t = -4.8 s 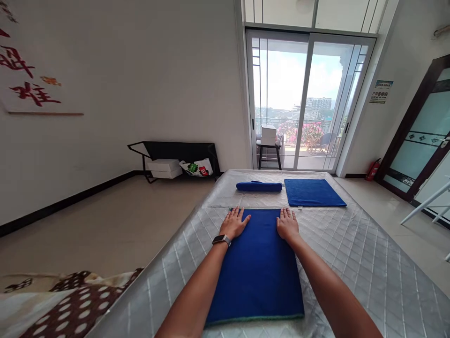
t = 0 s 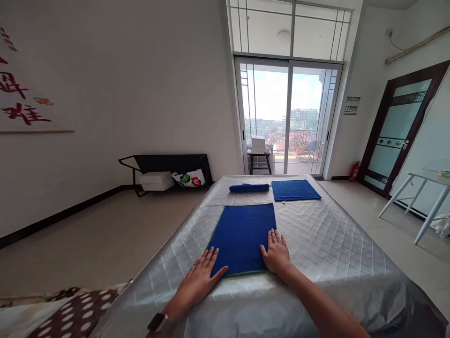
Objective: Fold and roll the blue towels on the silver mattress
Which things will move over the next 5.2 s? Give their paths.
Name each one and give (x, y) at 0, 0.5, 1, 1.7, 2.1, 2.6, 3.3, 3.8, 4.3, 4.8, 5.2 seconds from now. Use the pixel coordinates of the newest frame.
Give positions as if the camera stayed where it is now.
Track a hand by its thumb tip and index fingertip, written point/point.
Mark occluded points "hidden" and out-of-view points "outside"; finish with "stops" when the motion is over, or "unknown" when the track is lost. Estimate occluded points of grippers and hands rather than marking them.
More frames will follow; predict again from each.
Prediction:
left hand: (226, 266)/(217, 248) (237, 260)/(233, 246) (254, 255)/(252, 242) (222, 267)/(212, 252) (214, 270)/(208, 261) (251, 226)/(247, 218) (237, 230)/(230, 221) (236, 231)/(229, 221) (230, 235)/(226, 225) (264, 212)/(263, 208) (233, 214)/(229, 208)
right hand: (261, 243)/(269, 230) (261, 254)/(268, 238) (262, 254)/(269, 238) (261, 254)/(269, 238) (262, 231)/(266, 220) (262, 230)/(268, 221) (262, 230)/(269, 221) (262, 209)/(269, 203) stops

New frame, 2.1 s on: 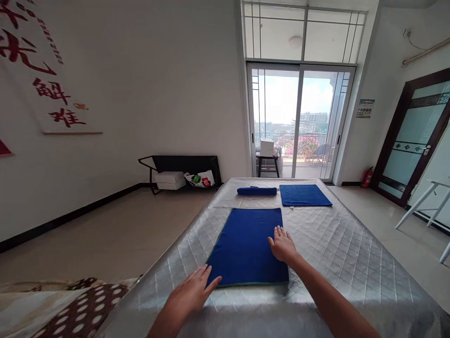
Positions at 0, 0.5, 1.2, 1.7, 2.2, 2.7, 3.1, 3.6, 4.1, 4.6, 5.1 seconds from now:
left hand: (219, 277)/(213, 265) (257, 232)/(253, 223) (243, 234)/(237, 224) (242, 235)/(236, 225) (236, 239)/(233, 228) (271, 217)/(270, 213) (240, 217)/(236, 211) (244, 214)/(237, 209) (244, 215)/(237, 209) (269, 214)/(267, 209) (251, 217)/(248, 212)
right hand: (268, 237)/(273, 226) (269, 237)/(275, 227) (269, 237)/(277, 227) (269, 213)/(276, 207) stops

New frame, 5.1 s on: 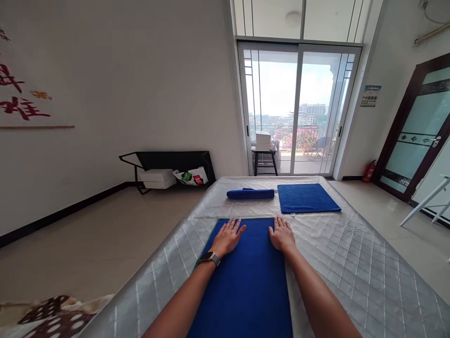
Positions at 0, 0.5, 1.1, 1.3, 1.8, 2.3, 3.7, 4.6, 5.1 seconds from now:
left hand: (244, 228)/(241, 220) (235, 226)/(228, 219) (236, 226)/(229, 218) (235, 227)/(229, 218) (265, 239)/(266, 228) (222, 249)/(216, 237) (246, 259)/(243, 243) (234, 261)/(227, 244) (258, 280)/(258, 258)
right hand: (270, 226)/(275, 216) (270, 225)/(276, 216) (268, 232)/(276, 221) (267, 231)/(276, 221) (267, 232)/(275, 220) (267, 231)/(276, 220) (268, 251)/(276, 235) (266, 277)/(277, 254) (268, 277)/(277, 254)

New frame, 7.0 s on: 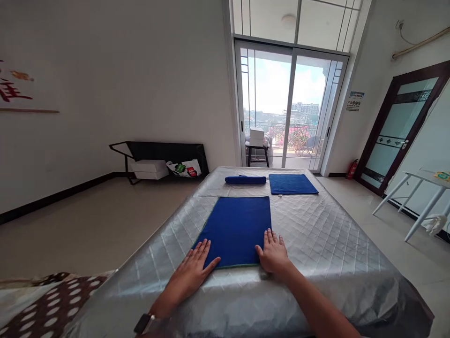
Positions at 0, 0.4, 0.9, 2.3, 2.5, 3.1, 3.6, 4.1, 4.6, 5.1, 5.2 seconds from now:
folded blue towel with green edging: (238, 229) (238, 229) (238, 229) (238, 229) (238, 229) (238, 229) (238, 229) (247, 230) (281, 222) (309, 206) (311, 211)
left hand: (215, 260)/(208, 242) (219, 263)/(216, 245) (274, 274)/(276, 261) unknown
right hand: (256, 243)/(265, 229) (260, 224)/(264, 215) (261, 225)/(264, 216) (261, 202)/(265, 197) (261, 202)/(266, 196) (266, 198)/(266, 195) (268, 196)/(268, 196) (293, 197)/(291, 197) (344, 196)/(340, 193) (394, 173)/(391, 173) (393, 177)/(392, 174)

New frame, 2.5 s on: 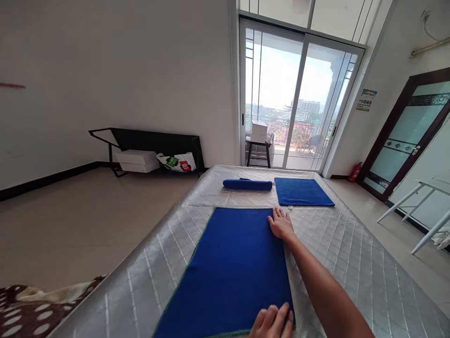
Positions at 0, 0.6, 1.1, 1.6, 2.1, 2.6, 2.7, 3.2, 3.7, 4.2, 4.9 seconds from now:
folded blue towel with green edging: (237, 266) (237, 266) (237, 266) (254, 263) (314, 271) (386, 274) (388, 281) (326, 205) (306, 171) (303, 193) (306, 193)
left hand: (298, 334)/(292, 312) (296, 316)/(293, 313) unknown
right hand: (268, 215)/(273, 207) (275, 209)/(274, 205) (277, 207)/(276, 207) (311, 213)/(309, 213) (414, 237)/(396, 226) outside outside (375, 172)/(375, 172) (340, 171)/(342, 172) (335, 198)/(335, 198) (318, 208)/(315, 202)

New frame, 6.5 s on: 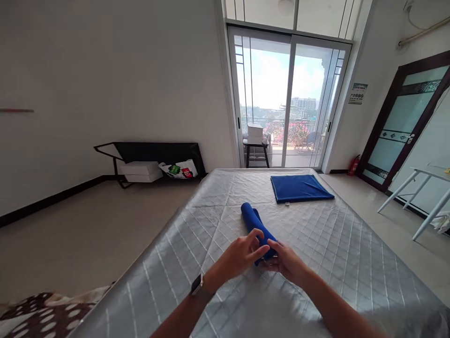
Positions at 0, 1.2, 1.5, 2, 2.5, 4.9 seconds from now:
blue towel with white tag: (257, 230) (251, 227) (250, 225) (224, 245) (218, 276) (260, 254)
left hand: (266, 246)/(265, 240) (259, 248)/(260, 248) (257, 248)/(258, 247) (169, 228)/(166, 234) (26, 265)/(3, 279) (135, 305)/(149, 302)
right hand: (267, 237)/(263, 240) (261, 271)/(257, 257) (260, 261)/(256, 260) (279, 235)/(277, 235) (359, 204)/(358, 203) (368, 269)/(360, 268)

